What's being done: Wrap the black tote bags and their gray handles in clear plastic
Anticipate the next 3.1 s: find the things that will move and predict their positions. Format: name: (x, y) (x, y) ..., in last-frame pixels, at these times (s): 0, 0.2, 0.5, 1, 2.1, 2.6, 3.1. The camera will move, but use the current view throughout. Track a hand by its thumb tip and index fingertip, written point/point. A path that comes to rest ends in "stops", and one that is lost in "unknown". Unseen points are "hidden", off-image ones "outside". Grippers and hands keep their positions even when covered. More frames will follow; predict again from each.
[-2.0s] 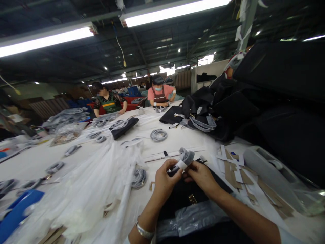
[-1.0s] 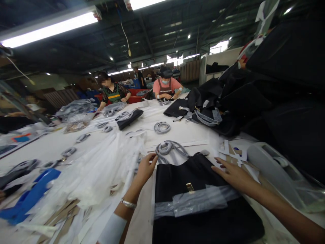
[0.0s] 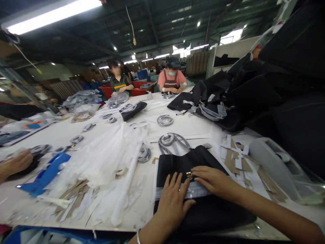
black tote bag with plastic band: (196, 188) (195, 188) (194, 183) (194, 180) (196, 180) (195, 179) (196, 186)
left hand: (195, 204)/(190, 179) (195, 205)/(190, 179) (196, 205)/(190, 179) (189, 193)/(188, 177) (179, 128)/(178, 129) (185, 138)/(185, 137) (192, 186)/(197, 183)
right hand: (197, 176)/(189, 171) (181, 153)/(179, 152) (172, 146)/(174, 145) (177, 152)/(176, 149) (182, 159)/(186, 159) (187, 155)/(183, 155) (202, 187)/(194, 186)

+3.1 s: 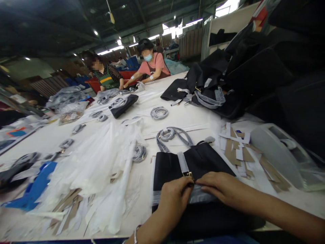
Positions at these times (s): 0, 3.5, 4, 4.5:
black tote bag with plastic band: (196, 186) (141, 96) (62, 29) (105, 87)
left hand: (191, 188)/(197, 184) (119, 114)/(121, 115) (82, 76)/(78, 79) (105, 100)/(104, 102)
right hand: (202, 188)/(193, 187) (179, 89)/(176, 88) (122, 54)/(125, 58) (123, 90)/(124, 89)

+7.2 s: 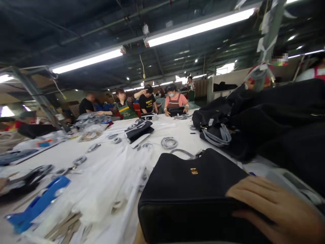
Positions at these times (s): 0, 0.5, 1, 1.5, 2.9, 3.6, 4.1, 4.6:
black tote bag with gold clasp: (196, 193) (206, 233) (202, 237) (199, 234) (202, 238) (198, 233) (197, 233) (198, 236)
right hand: (234, 206)/(228, 196) outside/(263, 230) outside/(256, 238) outside/(257, 236) (250, 242)/(247, 225) outside/(254, 232) outside/(253, 234) outside/(252, 233)

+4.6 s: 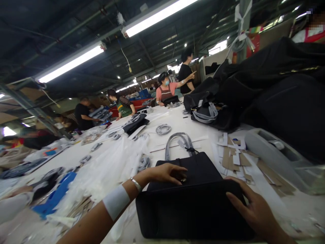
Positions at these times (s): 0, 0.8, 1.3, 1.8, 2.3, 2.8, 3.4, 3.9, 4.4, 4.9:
black tote bag with gold clasp: (187, 193) (190, 194) (187, 192) (179, 188) (187, 187) (193, 184) (191, 181) (191, 181) (182, 175) (147, 157)
white foam strip: hidden hidden hidden hidden hidden hidden (182, 146) (168, 163) (161, 167) (158, 156)
left hand: (181, 186)/(188, 169) (179, 167)/(181, 166) (162, 173)/(157, 171) (159, 177)/(159, 177) (159, 177)/(161, 176) (159, 177)/(160, 176) (175, 141)/(179, 138) (165, 158)/(166, 162) (157, 165)/(157, 167) (153, 147)/(155, 151)
right hand: (228, 192)/(226, 180) (228, 192)/(226, 180) (232, 197)/(227, 181) (218, 190)/(208, 187) (222, 141)/(220, 140) (214, 129)/(215, 129) (176, 131)/(179, 134) (170, 145)/(172, 144) (166, 140)/(167, 140) (155, 109)/(159, 110)

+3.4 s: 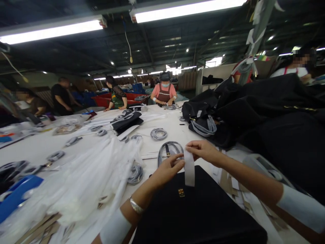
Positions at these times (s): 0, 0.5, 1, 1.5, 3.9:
black tote bag with gold clasp: (196, 210) (196, 210) (187, 203) (190, 230) (192, 206)
white foam strip: (189, 167) (168, 183) (159, 184) (160, 175) outside
left hand: (185, 162)/(186, 156) (166, 176)/(165, 179) (154, 182)/(154, 184) (155, 164)/(156, 167) outside
right hand: (186, 148)/(185, 151) (167, 155)/(168, 154) (163, 149)/(164, 149) (166, 119)/(170, 121) outside

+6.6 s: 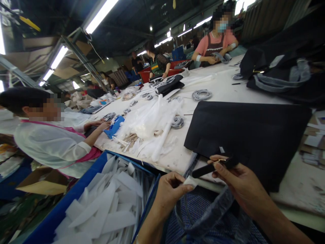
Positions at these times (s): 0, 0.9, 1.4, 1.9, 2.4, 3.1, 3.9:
white foam strip: (188, 184) (197, 188) (199, 188) (199, 185) (201, 184) (194, 197) (197, 208)
left hand: (194, 187)/(186, 188) (203, 183)/(202, 184) (206, 187)/(205, 183) (206, 184)/(205, 180) (208, 182)/(208, 179) (208, 179)/(208, 178) (214, 189)/(213, 191)
right hand: (214, 163)/(211, 159) (215, 171)/(205, 164) (210, 174)/(207, 169) (207, 177)/(207, 172) (211, 173)/(206, 171) (216, 168)/(215, 183) (214, 168)/(211, 170)

